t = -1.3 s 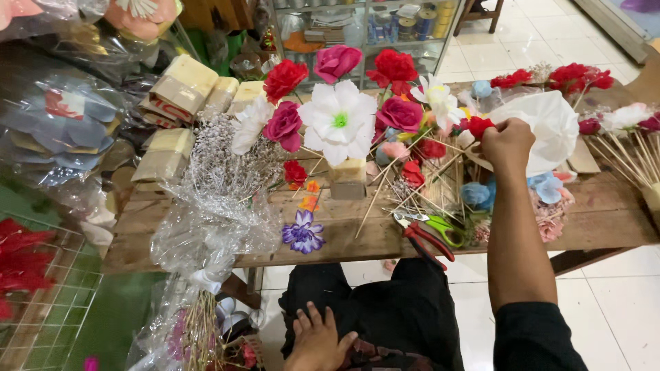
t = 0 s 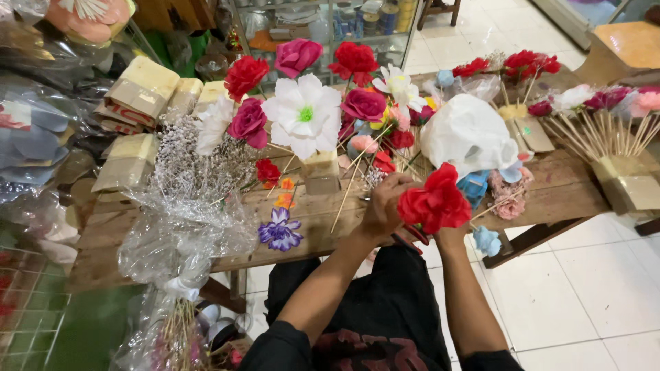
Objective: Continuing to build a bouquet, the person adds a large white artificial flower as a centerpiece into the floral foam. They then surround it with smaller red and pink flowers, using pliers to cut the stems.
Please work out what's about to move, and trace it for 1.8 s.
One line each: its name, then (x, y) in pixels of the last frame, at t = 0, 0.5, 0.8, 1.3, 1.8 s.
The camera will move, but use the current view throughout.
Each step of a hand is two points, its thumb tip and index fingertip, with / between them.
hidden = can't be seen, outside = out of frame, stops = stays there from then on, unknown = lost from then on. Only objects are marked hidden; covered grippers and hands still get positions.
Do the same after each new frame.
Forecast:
red artificial flower on a wooden stem: (435, 201) (358, 202) (262, 208) (321, 207) (353, 268)
left hand: (427, 200)/(428, 191) (377, 208)/(365, 202) (323, 213)/(322, 213) (341, 223)/(344, 225) (358, 276)/(354, 258)
right hand: (441, 187)/(450, 188) (404, 229)/(411, 222) (393, 250)/(403, 229) (355, 266)/(351, 263) (379, 270)/(378, 254)

